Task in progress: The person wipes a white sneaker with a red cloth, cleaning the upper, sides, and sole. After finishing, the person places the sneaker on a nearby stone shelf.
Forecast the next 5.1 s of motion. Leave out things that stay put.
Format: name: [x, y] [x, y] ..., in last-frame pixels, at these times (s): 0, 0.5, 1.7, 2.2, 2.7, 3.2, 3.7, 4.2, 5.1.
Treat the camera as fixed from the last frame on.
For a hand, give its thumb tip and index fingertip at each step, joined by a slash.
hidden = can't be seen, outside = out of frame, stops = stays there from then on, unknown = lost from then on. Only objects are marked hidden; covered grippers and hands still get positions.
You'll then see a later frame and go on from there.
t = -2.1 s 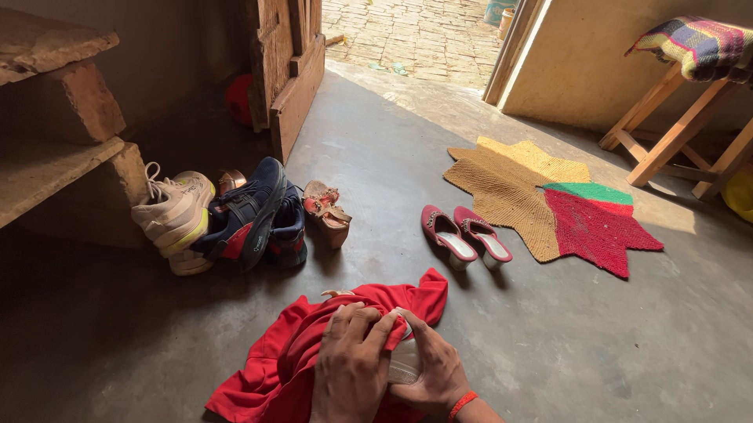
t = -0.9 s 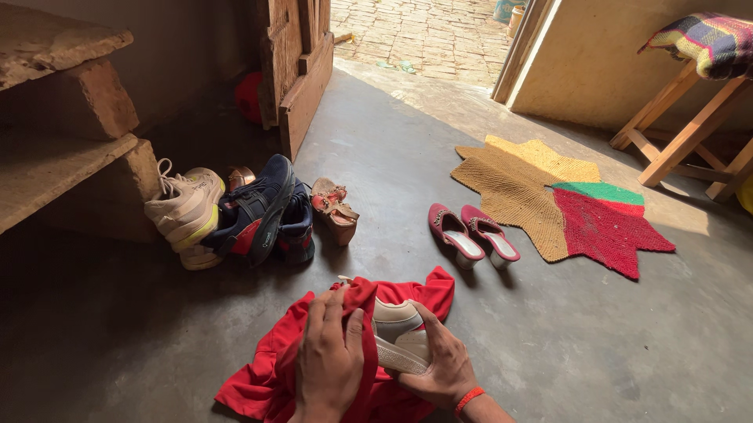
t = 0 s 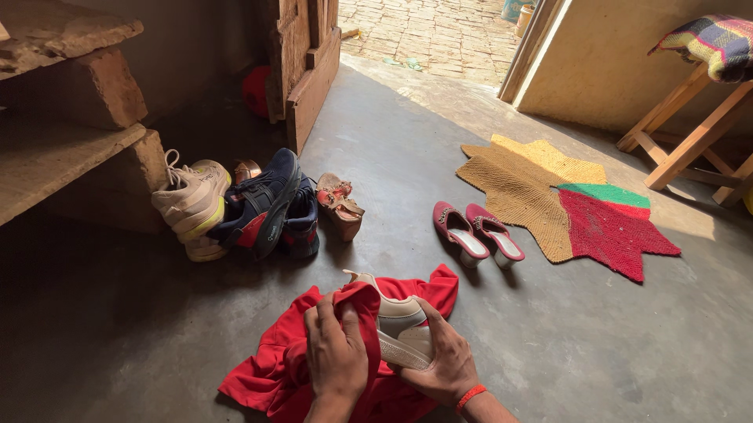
white sneaker with tan sole: [393, 329] [397, 327] [386, 330] [387, 327] [396, 320] [389, 321] [383, 324] [396, 351] [378, 299]
red cloth: [296, 347] [302, 349] [295, 352] [296, 352] [301, 354] [298, 354] [336, 363] [289, 365] [345, 363]
left hand: [348, 308]/[331, 294] [365, 313]/[337, 288] [339, 308]/[331, 295] [341, 307]/[333, 291] [362, 305]/[349, 283] [344, 302]/[336, 286] [313, 301]/[320, 293] [343, 303]/[308, 312] [334, 329]/[325, 332]
right hand: [402, 367]/[416, 295] [400, 364]/[419, 293] [403, 369]/[416, 298] [403, 367]/[416, 296] [404, 359]/[421, 290] [401, 361]/[416, 294] [409, 353]/[412, 290] [392, 320]/[384, 349] [440, 273]/[434, 259]

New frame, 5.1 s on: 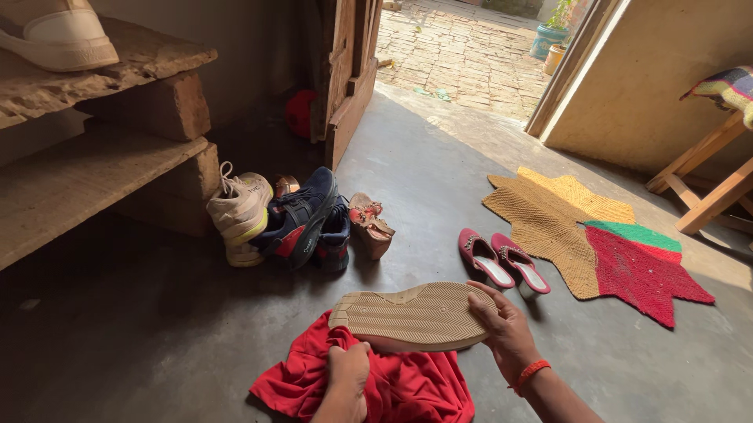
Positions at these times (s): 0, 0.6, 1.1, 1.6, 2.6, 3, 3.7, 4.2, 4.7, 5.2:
white sneaker with tan sole: [412, 317] [449, 323] [445, 291] [443, 301] [445, 322] [425, 289] [444, 323] [441, 327] [421, 284] [421, 310]
red cloth: [372, 378] [352, 357] [352, 361] [349, 362] [352, 364] [350, 365] [345, 366] [340, 369] stops
left hand: [364, 343]/[353, 345] [323, 310]/[328, 317] [454, 334]/[432, 294] [449, 334]/[411, 282] [431, 312]/[426, 272] [453, 329]/[461, 301] [441, 307]/[427, 272] [432, 306]/[432, 276] [436, 315]/[436, 298] [433, 357]/[433, 341]
right hand: [474, 298]/[468, 284] [513, 259]/[498, 263] [467, 263]/[432, 270] [453, 270]/[427, 274] [449, 270]/[426, 278] [452, 273]/[420, 278] [447, 269]/[424, 279] [439, 273]/[418, 281] [442, 272]/[414, 278] [444, 273]/[413, 277]

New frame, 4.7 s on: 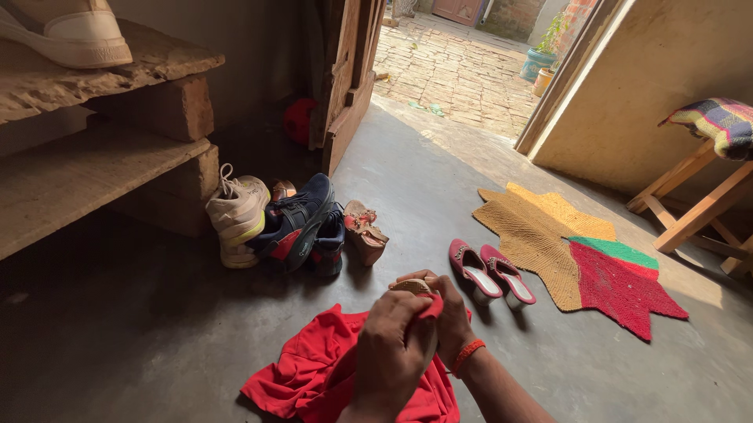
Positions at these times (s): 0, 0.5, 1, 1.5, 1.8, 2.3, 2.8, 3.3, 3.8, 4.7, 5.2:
white sneaker with tan sole: [412, 289] [411, 314] [426, 322] [419, 299] [410, 294] [414, 301] [407, 293] [393, 295] [411, 322] [409, 341] [408, 340]
red cloth: [334, 367] [329, 366] [330, 366] [330, 365] [328, 365] [330, 366] [329, 366] [332, 369] [324, 371] [318, 370] [313, 373]
left hand: [426, 317]/[427, 301] [422, 358]/[422, 343] [418, 319]/[413, 300] [421, 329]/[419, 319] [426, 325]/[414, 322] [413, 313]/[411, 315] [425, 327]/[415, 318] [418, 321]/[403, 314] [398, 313]/[406, 321] [393, 298]/[395, 285] [388, 308]/[387, 295]
right hand: [432, 277]/[405, 283] [434, 278]/[404, 282] [431, 273]/[400, 278] [428, 272]/[399, 278] [423, 270]/[397, 277] [424, 269]/[397, 274] [422, 269]/[395, 274] [417, 272]/[391, 274] [423, 270]/[394, 275] [425, 277]/[396, 282] [430, 281]/[400, 283]

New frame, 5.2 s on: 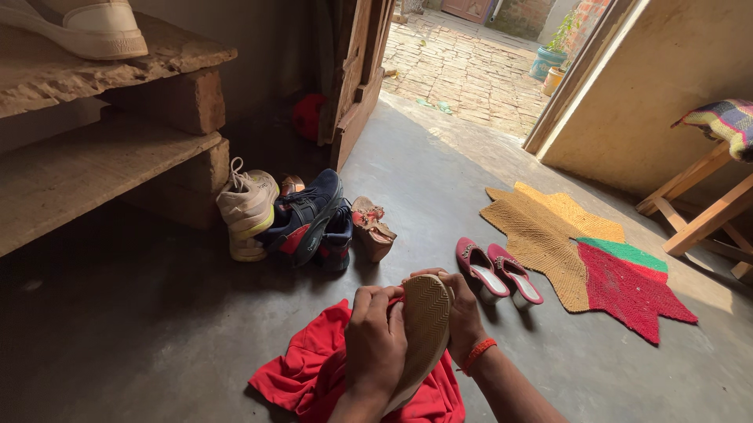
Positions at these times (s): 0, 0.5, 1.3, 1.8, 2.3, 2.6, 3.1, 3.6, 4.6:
white sneaker with tan sole: [421, 335] [415, 334] [420, 333] [419, 330] [422, 316] [420, 293] [421, 328] stops
left hand: [402, 302]/[401, 289] [383, 310]/[379, 298] [400, 308]/[396, 293] [399, 317]/[397, 309] [413, 337]/[407, 335] [431, 325]/[430, 318] [398, 351]/[392, 347] [394, 340]/[390, 330] [403, 314]/[396, 281]
right hand: [444, 277]/[413, 278] [452, 272]/[418, 284] [455, 273]/[424, 284] [460, 272]/[431, 286] [463, 270]/[431, 284] [457, 264]/[425, 283] [467, 269]/[438, 280] [468, 270]/[437, 281] [462, 275]/[427, 283]

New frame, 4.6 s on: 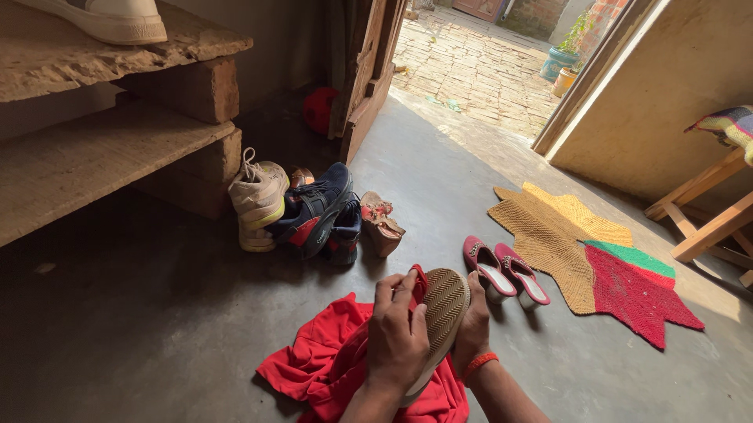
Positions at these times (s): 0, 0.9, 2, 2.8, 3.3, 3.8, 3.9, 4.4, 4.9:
white sneaker with tan sole: [439, 323] [448, 334] [459, 323] [472, 333] [458, 353] [468, 351] [460, 355] [450, 355] [450, 358]
left hand: [418, 310]/[412, 277] [422, 332]/[418, 313] [443, 361]/[453, 344] [443, 343]/[440, 314] [408, 362]/[410, 353] [431, 371]/[435, 345] [416, 370]/[416, 358] [398, 357]/[406, 337] [365, 368]/[364, 361]
right hand: [476, 275]/[441, 281] [496, 284]/[468, 283] [538, 312]/[519, 300] [520, 303]/[512, 299] [504, 304]/[506, 301] [488, 301]/[501, 305] [488, 302]/[502, 305] [486, 299]/[499, 306] [502, 310]/[515, 317]

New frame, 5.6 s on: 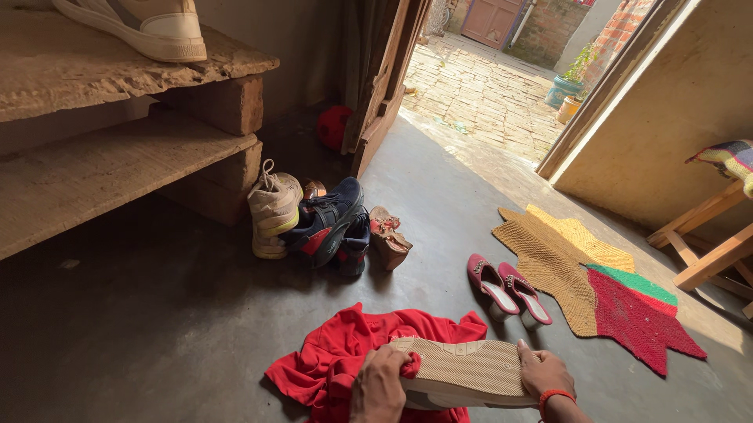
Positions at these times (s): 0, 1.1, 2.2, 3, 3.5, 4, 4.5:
white sneaker with tan sole: [459, 370] [458, 365] [448, 356] [457, 354] [454, 350] [445, 354] [450, 356]
red cloth: [347, 358] [344, 364] [340, 358] [368, 373] [364, 370] [346, 365] [365, 371]
left hand: [394, 366]/[406, 358] [387, 349]/[378, 338] [379, 337]/[374, 335] [429, 330]/[427, 324] [430, 337]/[424, 327] [397, 355]/[389, 344] [424, 358]/[421, 347]
right hand: [520, 344]/[530, 360] [513, 327]/[522, 343] [469, 300]/[480, 310] [468, 303]/[472, 300] [448, 306]/[453, 293] [454, 321]/[461, 320] [462, 334]/[467, 325]

